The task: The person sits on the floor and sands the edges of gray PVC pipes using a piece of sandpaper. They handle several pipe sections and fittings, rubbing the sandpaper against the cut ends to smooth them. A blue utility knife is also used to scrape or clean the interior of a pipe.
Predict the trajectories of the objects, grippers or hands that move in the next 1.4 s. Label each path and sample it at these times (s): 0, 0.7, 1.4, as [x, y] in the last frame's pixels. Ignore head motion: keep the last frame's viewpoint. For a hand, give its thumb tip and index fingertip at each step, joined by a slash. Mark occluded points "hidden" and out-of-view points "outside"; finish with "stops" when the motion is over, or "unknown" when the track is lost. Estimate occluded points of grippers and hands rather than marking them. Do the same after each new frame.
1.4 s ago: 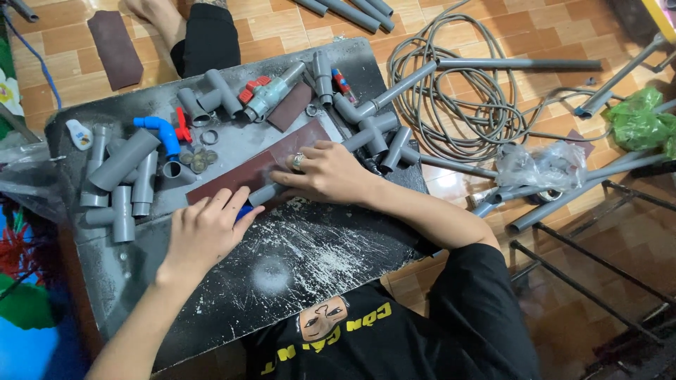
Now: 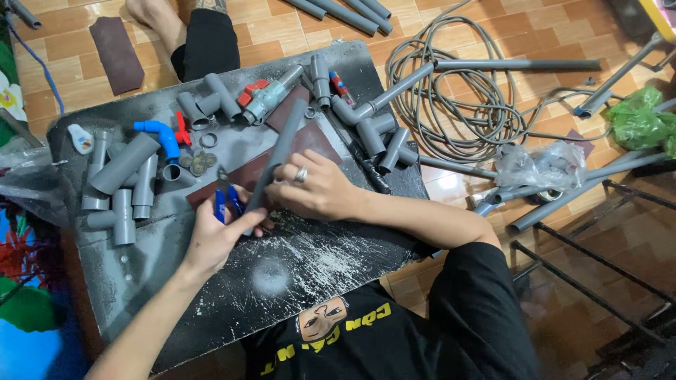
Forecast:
long gray PVC pipe: [277, 157] [231, 148] [213, 162]
blue-handled cutting pliers: [226, 198] [212, 200] [215, 211]
left hand: [266, 211]/[247, 202] [256, 209]/[238, 195] [248, 214]/[239, 176]
right hand: [271, 190]/[273, 189] [262, 233]/[253, 204] [264, 219]/[256, 207]

